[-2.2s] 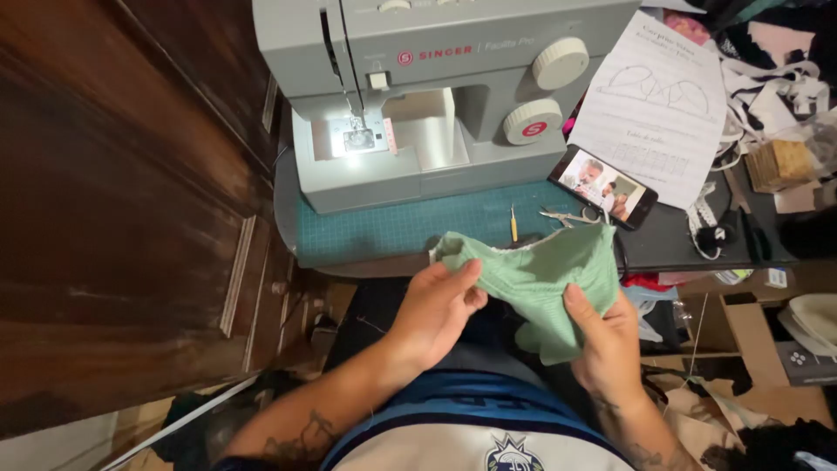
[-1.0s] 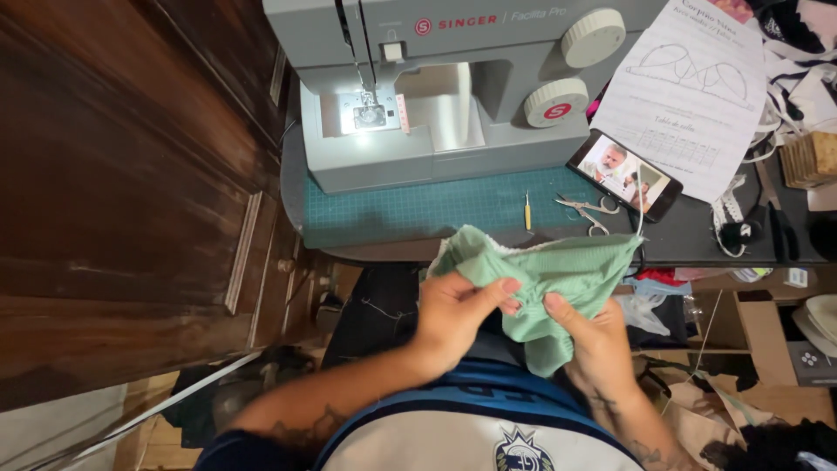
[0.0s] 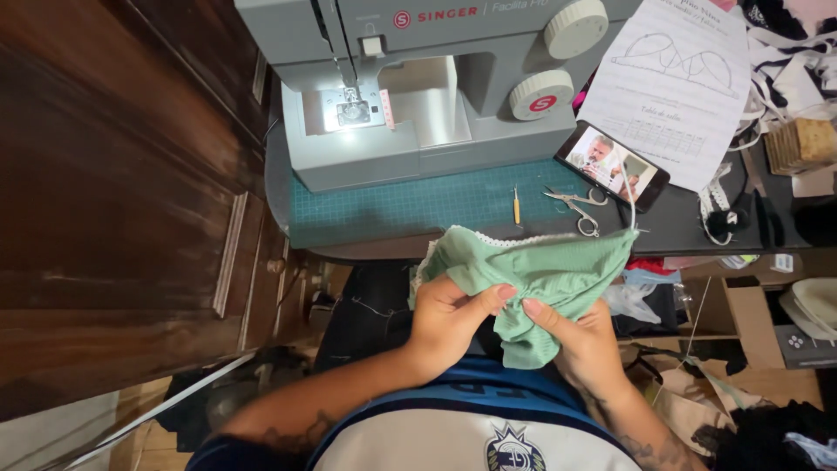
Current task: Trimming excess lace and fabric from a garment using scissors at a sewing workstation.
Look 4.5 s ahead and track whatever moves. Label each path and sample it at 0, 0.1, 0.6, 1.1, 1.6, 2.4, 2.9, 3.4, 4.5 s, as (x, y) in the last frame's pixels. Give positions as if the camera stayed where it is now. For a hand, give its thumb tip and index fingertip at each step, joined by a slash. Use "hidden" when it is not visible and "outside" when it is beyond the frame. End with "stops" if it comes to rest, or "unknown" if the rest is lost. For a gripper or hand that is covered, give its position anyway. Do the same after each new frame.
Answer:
green lace-trimmed garment: (534, 277) (534, 284) (527, 284) (510, 287) (503, 287) (516, 278) (516, 287) (519, 283) (522, 282)
left hand: (508, 291)/(501, 304) (496, 285)/(491, 307) (493, 288)/(488, 280) (474, 270)/(464, 254) (486, 295)/(475, 283) (474, 280)/(463, 262) (491, 305)/(483, 276) (493, 304)/(485, 280) (495, 296)/(490, 267)
right hand: (528, 306)/(527, 279) (539, 308)/(539, 301) (563, 303)/(561, 286) (511, 321)/(511, 305) (499, 314)/(505, 278) (604, 242)/(616, 205) (596, 221)/(577, 187) (645, 217)/(601, 213) (654, 245)/(641, 253)

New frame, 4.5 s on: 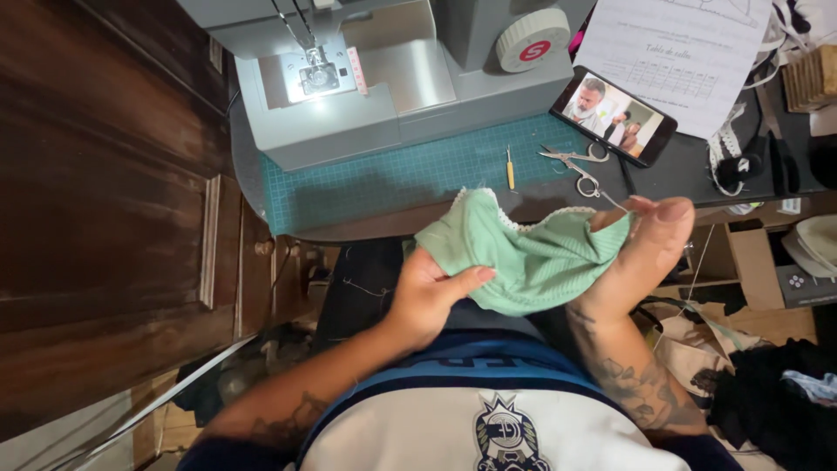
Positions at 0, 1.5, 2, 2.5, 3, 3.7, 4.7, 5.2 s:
green lace-trimmed garment: (521, 258) (648, 333) (584, 267) (543, 273) (575, 254) (590, 233) (581, 241) (583, 242)
left hand: (492, 274)/(486, 242) (571, 303)/(572, 298) (554, 280)/(537, 285) (563, 273)/(524, 274) (559, 284)/(544, 282) (550, 296)/(544, 293) (561, 319)/(503, 309) (565, 324)/(550, 316)
right hand: (666, 211)/(650, 220) (757, 284)/(689, 307) (738, 214)/(706, 188) (611, 284)/(580, 319) (598, 301)/(588, 327) (623, 279)/(609, 318) (631, 285)/(623, 308) (609, 306)/(598, 325)

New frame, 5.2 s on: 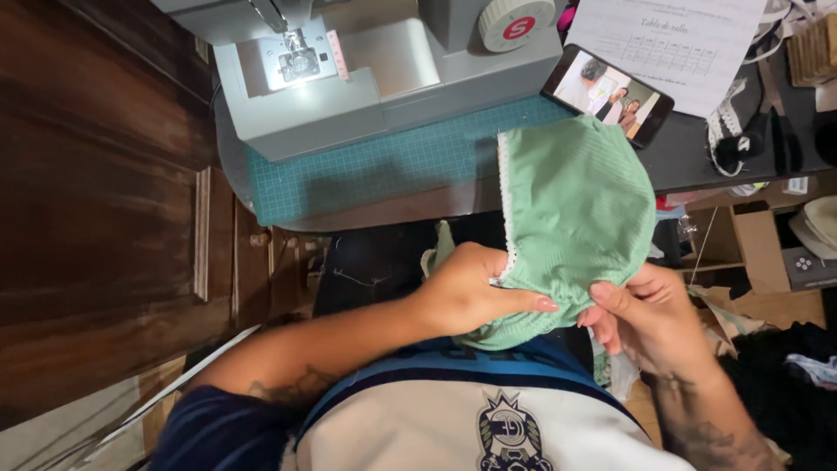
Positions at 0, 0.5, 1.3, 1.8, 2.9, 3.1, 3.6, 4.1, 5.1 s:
green lace-trimmed garment: (569, 225) (570, 225) (571, 231) (603, 222) (522, 194) (521, 194) (522, 180) (513, 181) (513, 178)
left hand: (550, 310)/(536, 302) (553, 318)/(483, 299) (555, 316)/(537, 312) (521, 310)/(524, 300) (465, 202)/(472, 203) (421, 153)/(432, 161) (480, 220)/(472, 165) (420, 158)/(427, 156) (472, 177)/(479, 175)
right hand: (596, 290)/(586, 309) (619, 280)/(616, 298) (595, 303)/(588, 311) (650, 274)/(646, 274) (567, 223)/(563, 234) (562, 216)/(559, 227) (566, 219)/(558, 226) (557, 213)/(551, 224) (551, 212)/(546, 224)

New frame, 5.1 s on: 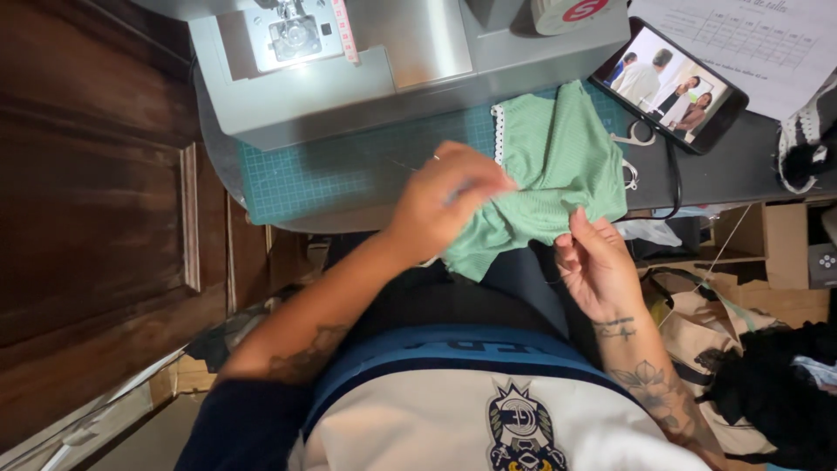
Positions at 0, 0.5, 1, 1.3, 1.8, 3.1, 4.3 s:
green lace-trimmed garment: (543, 181) (538, 184) (538, 186) (535, 187) (535, 189) (522, 196) (530, 186)
small silver scissors: (624, 141) (624, 141) (624, 141) (624, 141) (624, 141) (537, 309) (520, 275)
left hand: (500, 188)/(508, 185) (467, 206)/(450, 200) (446, 144)/(441, 180) (461, 211)/(447, 208) (463, 221)/(453, 237) (455, 203)/(459, 231) (464, 187)/(476, 213)
right hand: (579, 214)/(572, 227) (575, 211)/(569, 224) (568, 216)/(558, 226) (548, 216)/(539, 222) (646, 174)/(654, 138) (542, 346)/(537, 337) (558, 268)/(549, 317)

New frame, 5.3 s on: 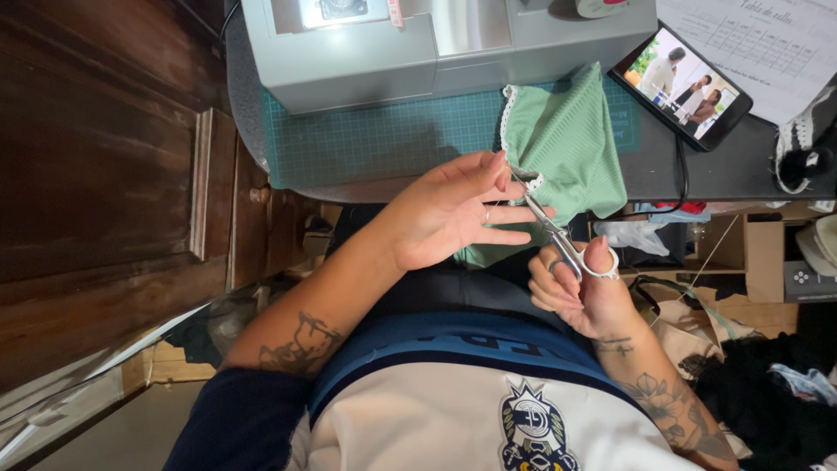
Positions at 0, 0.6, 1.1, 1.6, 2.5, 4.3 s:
green lace-trimmed garment: (562, 157) (557, 157) (541, 193) (597, 323) (603, 345) (700, 343)
small silver scissors: (557, 235) (583, 261) (546, 233) (785, 309) (831, 380) hidden
left hand: (499, 153)/(506, 185) (493, 155)/(497, 184) (503, 217)/(499, 234) (482, 225)/(459, 241) (382, 121)/(387, 138) (461, 250)/(452, 248)
right hand: (606, 234)/(572, 290) (625, 267)/(577, 299) (533, 267)/(555, 223) (656, 313)/(699, 269) (678, 348)/(747, 306) outside

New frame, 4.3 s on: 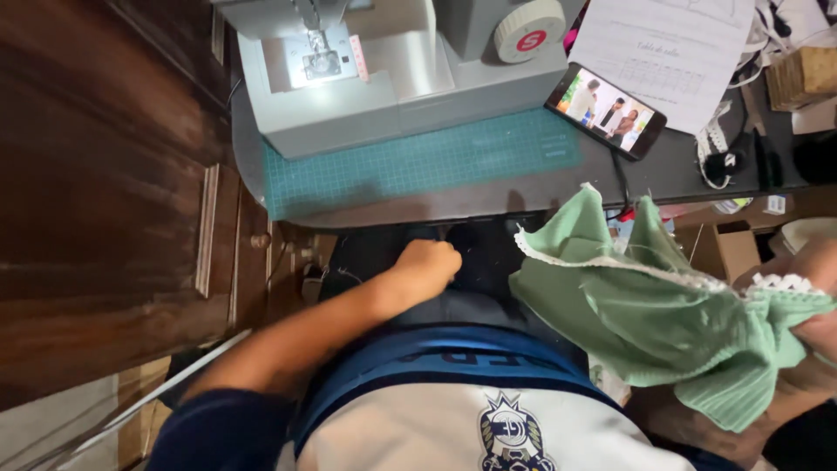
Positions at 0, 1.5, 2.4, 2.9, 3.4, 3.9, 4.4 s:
green lace-trimmed garment: (660, 314) (585, 275) (578, 279) (572, 277) (572, 279) (584, 306) (595, 326)
small silver scissors: hidden (702, 412) (678, 386) (684, 377) (694, 381) (696, 388) (713, 373)
left hand: (452, 276)/(444, 275) (600, 319)/(615, 307) (629, 327)/(634, 326) (632, 334)/(633, 338) (629, 329)/(623, 334) (624, 326)/(628, 331) (618, 319)/(629, 336)
right hand: (804, 310)/(789, 313) outside/(686, 464) (776, 469)/(665, 448) (788, 464)/(663, 419) outside/(682, 454) (626, 417)/(699, 393) (642, 394)/(805, 412)

